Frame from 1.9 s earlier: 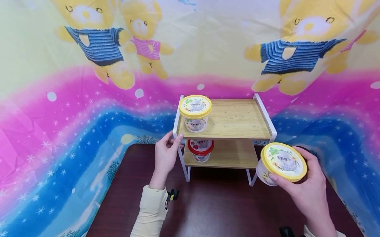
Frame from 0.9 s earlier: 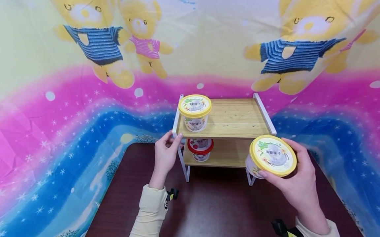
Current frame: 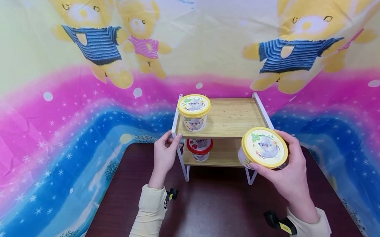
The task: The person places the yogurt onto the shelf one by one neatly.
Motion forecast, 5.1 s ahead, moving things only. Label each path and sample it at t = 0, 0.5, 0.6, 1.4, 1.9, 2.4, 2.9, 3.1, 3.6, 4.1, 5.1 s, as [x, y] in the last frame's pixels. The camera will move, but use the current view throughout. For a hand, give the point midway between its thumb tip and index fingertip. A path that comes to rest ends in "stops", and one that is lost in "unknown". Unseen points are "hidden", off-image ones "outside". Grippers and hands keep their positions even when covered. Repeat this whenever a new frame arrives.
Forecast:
yellow-lidded yogurt cup: [262, 149] [259, 142] [258, 139] [254, 125] [255, 119] [253, 114] [249, 111] [248, 111] [246, 110] [245, 111] [243, 111]
right hand: [266, 147] [262, 139] [261, 137] [257, 122] [259, 116] [257, 108] [253, 105] [252, 104] [250, 103] stops

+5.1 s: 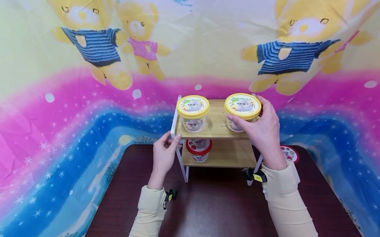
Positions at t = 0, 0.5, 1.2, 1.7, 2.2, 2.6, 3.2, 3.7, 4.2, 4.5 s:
right hand: [246, 105] [247, 104] [250, 103] [254, 102] [259, 102] [265, 105] [275, 108] [285, 112] [292, 116] [296, 118]

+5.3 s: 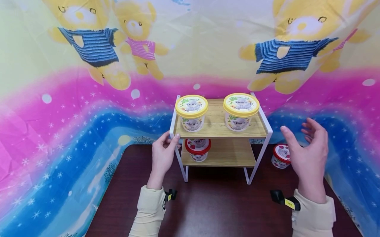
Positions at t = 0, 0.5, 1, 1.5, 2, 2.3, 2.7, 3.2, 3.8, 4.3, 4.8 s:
right hand: [301, 123] [304, 129] [304, 132] [304, 135] [303, 138] [302, 139] [301, 142] [298, 145] [296, 149] stops

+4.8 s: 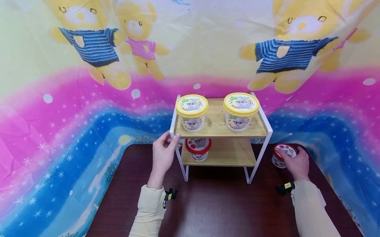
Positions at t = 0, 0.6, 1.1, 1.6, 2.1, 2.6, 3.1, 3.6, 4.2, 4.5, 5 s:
red-lidded strawberry yogurt cup: [284, 155] [284, 155] [284, 155] [284, 156] [284, 157] [284, 157] [286, 159] [288, 160] [290, 161] stops
right hand: [294, 149] [291, 151] [291, 152] [292, 154] [292, 155] [291, 156] [294, 158] [297, 158] [298, 158] stops

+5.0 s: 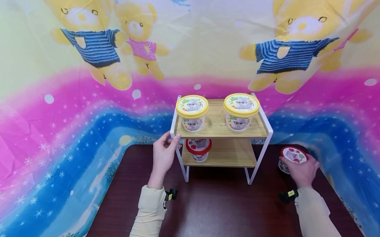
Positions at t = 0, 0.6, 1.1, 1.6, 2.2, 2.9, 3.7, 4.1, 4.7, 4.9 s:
red-lidded strawberry yogurt cup: [292, 159] [292, 158] [293, 154] [295, 153] [297, 153] [299, 154] [302, 155] [301, 156] stops
right hand: [301, 157] [300, 152] [301, 148] [303, 148] [305, 147] [308, 146] [310, 149] [309, 151] stops

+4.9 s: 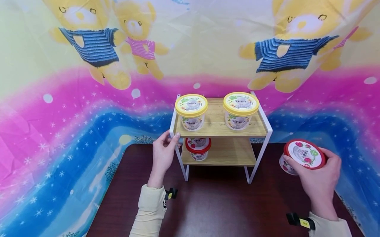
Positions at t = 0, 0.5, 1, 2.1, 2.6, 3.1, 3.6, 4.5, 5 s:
red-lidded strawberry yogurt cup: [302, 157] [302, 157] [300, 158] [297, 159] [290, 160] [281, 161] [274, 161] [264, 162] [260, 163]
right hand: [310, 151] [310, 151] [307, 151] [304, 152] [296, 154] [286, 155] [278, 157] [267, 160] [263, 158]

